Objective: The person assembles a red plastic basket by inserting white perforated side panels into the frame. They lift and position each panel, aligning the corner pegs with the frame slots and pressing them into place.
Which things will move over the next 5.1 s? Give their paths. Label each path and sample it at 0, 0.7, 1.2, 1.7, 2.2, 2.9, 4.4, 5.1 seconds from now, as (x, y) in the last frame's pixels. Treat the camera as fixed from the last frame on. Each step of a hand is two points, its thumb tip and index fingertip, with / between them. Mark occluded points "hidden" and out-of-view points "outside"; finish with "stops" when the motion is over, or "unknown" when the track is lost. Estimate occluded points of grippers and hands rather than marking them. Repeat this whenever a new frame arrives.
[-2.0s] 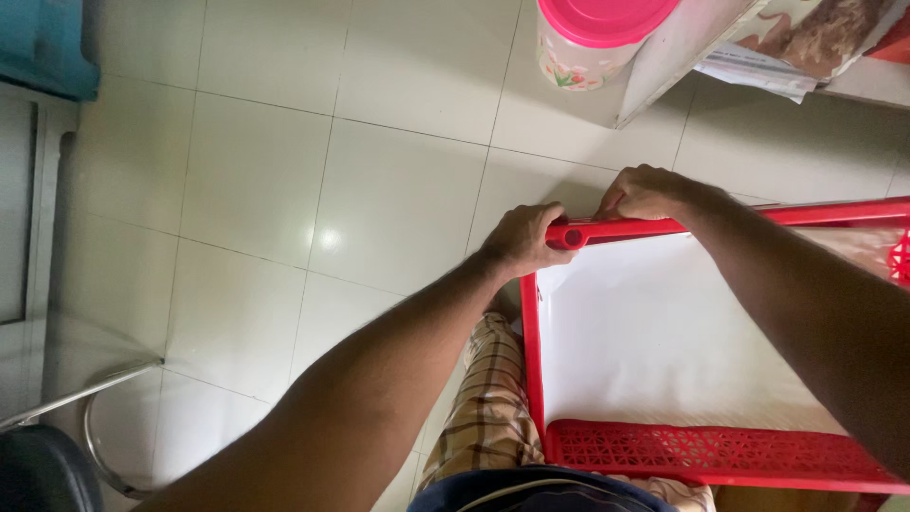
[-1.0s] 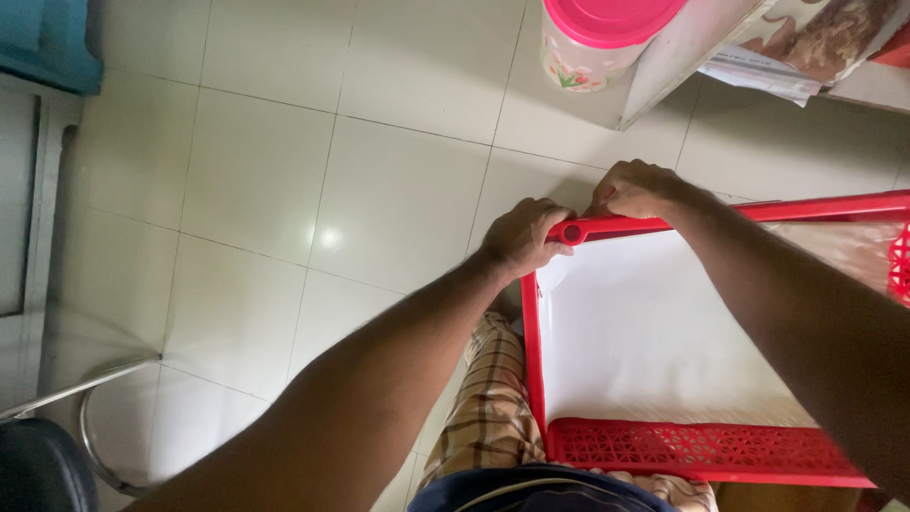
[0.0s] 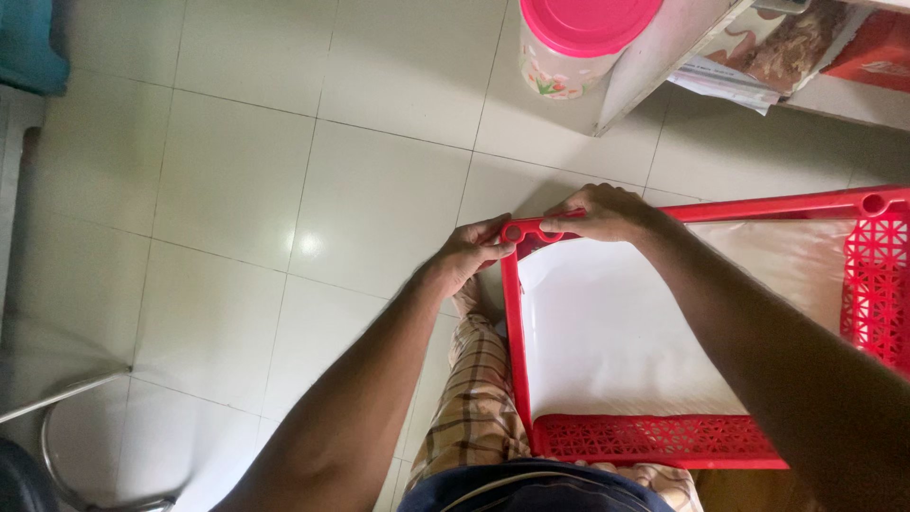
red plastic basket with white paper liner: (708, 333) (707, 338) (715, 344) (722, 333) (718, 313) (692, 307) (672, 340) (651, 316)
left hand: (512, 246)/(509, 220) (516, 248)/(511, 224) (523, 249)/(515, 228) (534, 238)/(520, 219) (535, 249)/(514, 252) (527, 383)/(513, 369) (776, 318)/(788, 269) (788, 279)/(780, 247)
right hand: (544, 232)/(549, 223) (544, 231)/(553, 223) (525, 244)/(542, 227) (552, 227)/(561, 215) (614, 227)/(633, 183) (835, 388)/(866, 385) (828, 327)/(807, 323) (822, 318)/(832, 298)

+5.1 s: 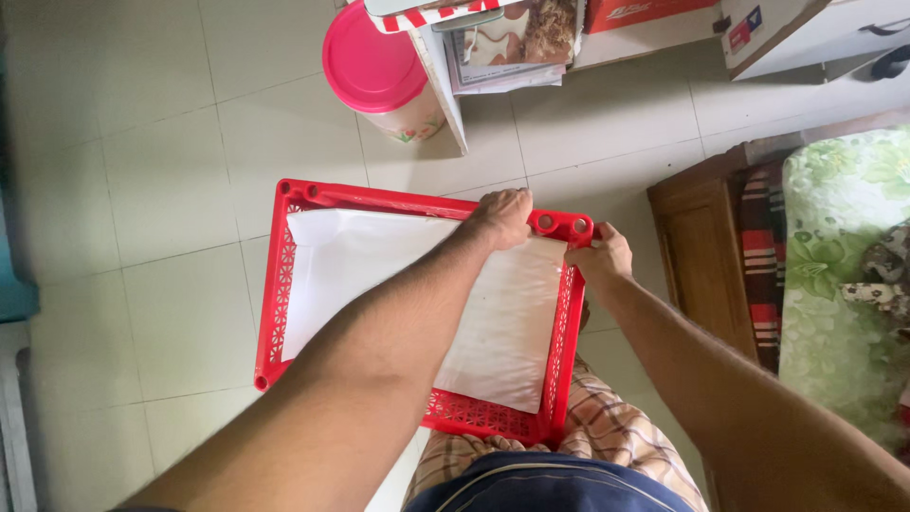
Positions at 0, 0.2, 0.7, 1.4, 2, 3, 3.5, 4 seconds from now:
left hand: (533, 234)/(520, 209) (549, 245)/(527, 205) (551, 244)/(544, 214) (550, 225)/(544, 221) (545, 226)/(543, 206) (536, 224)/(537, 209) (528, 215)/(518, 194) (299, 295)/(269, 290)
right hand: (568, 258)/(580, 236) (571, 256)/(581, 235) (570, 246)/(581, 231) (590, 223)/(579, 224) (574, 244)/(588, 217) (588, 228)/(587, 213) (573, 270)/(578, 269) (576, 289)/(584, 269)

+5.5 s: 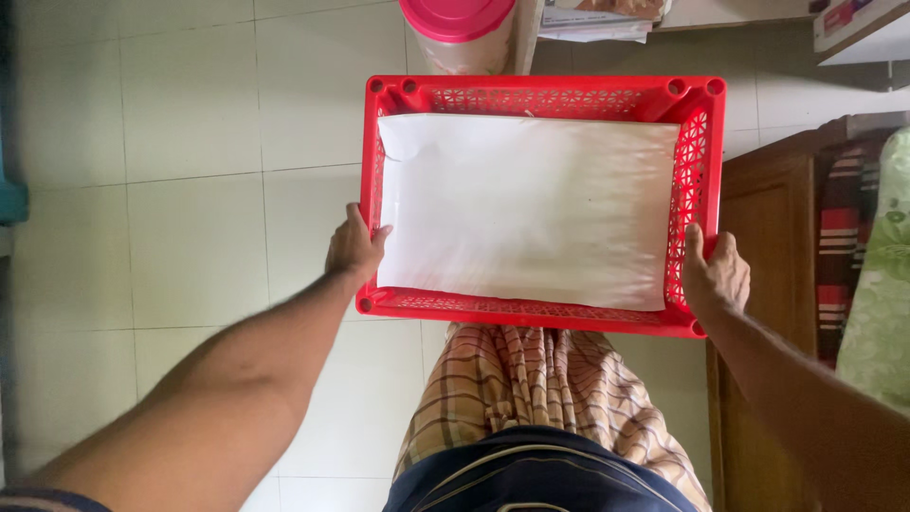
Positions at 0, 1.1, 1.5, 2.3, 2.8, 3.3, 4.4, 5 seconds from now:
red plastic basket with white paper liner: (537, 206) (545, 215) (529, 207) (528, 207) (544, 204) (551, 207) (592, 327) (470, 134)
left hand: (388, 227)/(359, 213) (408, 123)/(376, 115) (396, 124)/(363, 114) (380, 203)/(364, 212) (397, 270)/(379, 273) (455, 208)/(417, 169) (776, 392)/(748, 323) outside
right hand: (691, 230)/(708, 249) (591, 148)/(622, 73) (574, 157)/(601, 71) (641, 211)/(657, 176) (695, 292)/(710, 286) (668, 258)/(709, 188) outside outside

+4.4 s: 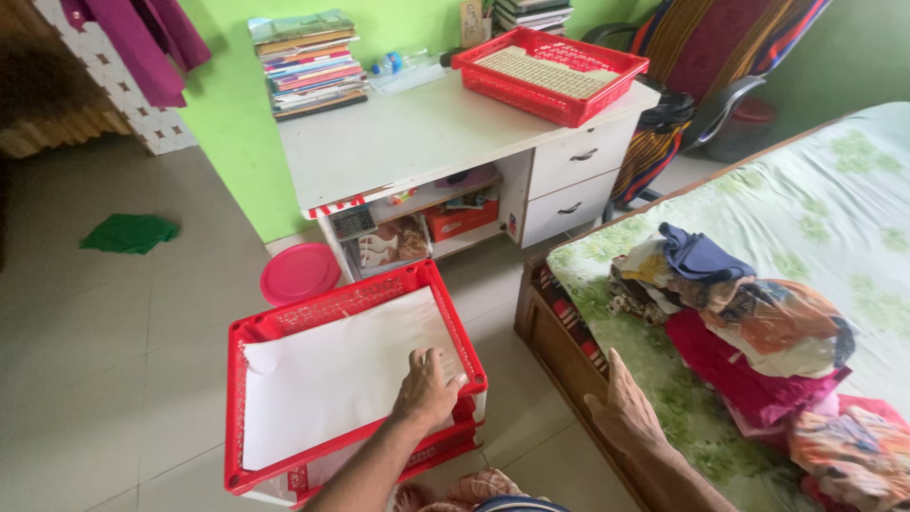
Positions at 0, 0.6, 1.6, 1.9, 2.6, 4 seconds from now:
white perforated side panel: (545, 73) (545, 73) (545, 73) (545, 73) (527, 64) (507, 43)
left hand: (463, 378)/(438, 352) (539, 333)/(516, 307) (511, 200)/(494, 196) (501, 152)/(492, 156) (510, 59)/(514, 70) (506, 56)/(502, 54)
right hand: (589, 397)/(618, 348) (635, 381)/(657, 343) (554, 198)/(551, 192) (541, 155)/(538, 150) (555, 84)/(555, 84) (556, 89)/(567, 60)

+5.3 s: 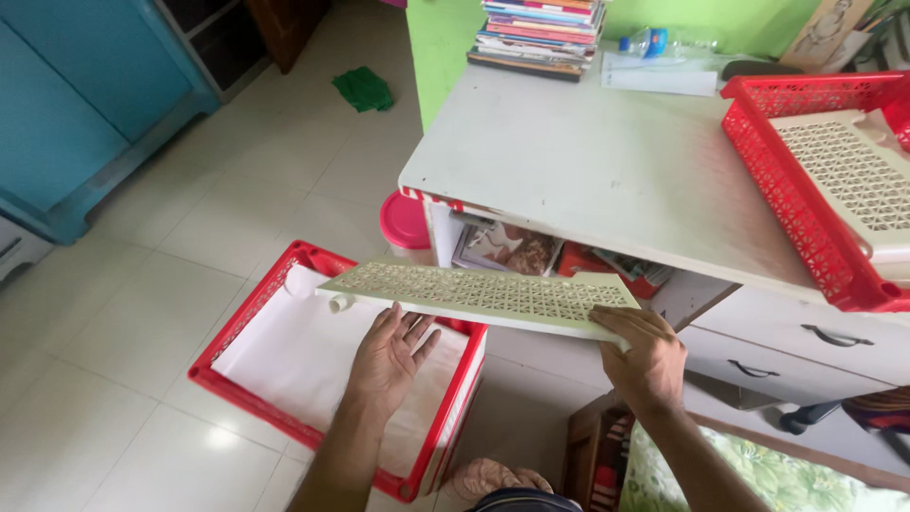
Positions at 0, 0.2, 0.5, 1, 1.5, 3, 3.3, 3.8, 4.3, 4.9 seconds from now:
white perforated side panel: (483, 296) (445, 336) (389, 382) (359, 404) (314, 447) (187, 451) (180, 430) (251, 353) (164, 319) (189, 244)
left hand: (393, 309)/(400, 307) (366, 336)/(376, 333) (329, 381)/(336, 363) (301, 427)/(302, 394) (253, 458)/(261, 425) (87, 462)/(106, 471) (66, 431)/(94, 438) (79, 369)/(101, 363) (74, 307)/(97, 303) (139, 222)/(156, 221)
right hand: (612, 335)/(596, 311) (578, 379)/(566, 357) (533, 436)/(532, 409) (483, 494)/(551, 434) outside (237, 499)/(256, 479) (242, 448)/(269, 427) (308, 378)/(320, 368) (259, 342)/(272, 340) (243, 292)/(271, 305)

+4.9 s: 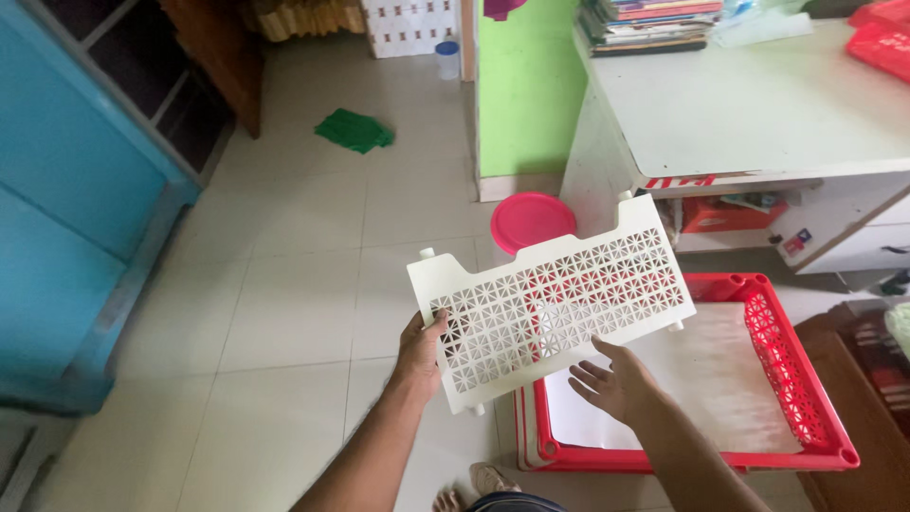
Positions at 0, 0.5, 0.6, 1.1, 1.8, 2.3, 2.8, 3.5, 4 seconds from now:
white perforated side panel: (555, 306) (597, 294) (615, 303) (672, 309) (654, 273) (659, 250) (661, 241) (667, 244) (669, 247)
left hand: (445, 313)/(451, 306) (472, 264)/(486, 258) (492, 266)/(505, 260) (549, 270)/(559, 257) (549, 261)/(537, 262) (567, 238)/(550, 231) (565, 229)/(543, 225) (570, 235)/(552, 229) (573, 238)/(553, 231)
right hand: (596, 339)/(598, 346) (679, 315)/(681, 348) (689, 321)/(746, 342) (798, 362)/(811, 338) (757, 277)/(760, 271) (769, 254)/(773, 251) (773, 231)/(776, 234) (776, 242)/(788, 246) (772, 254)/(780, 252)

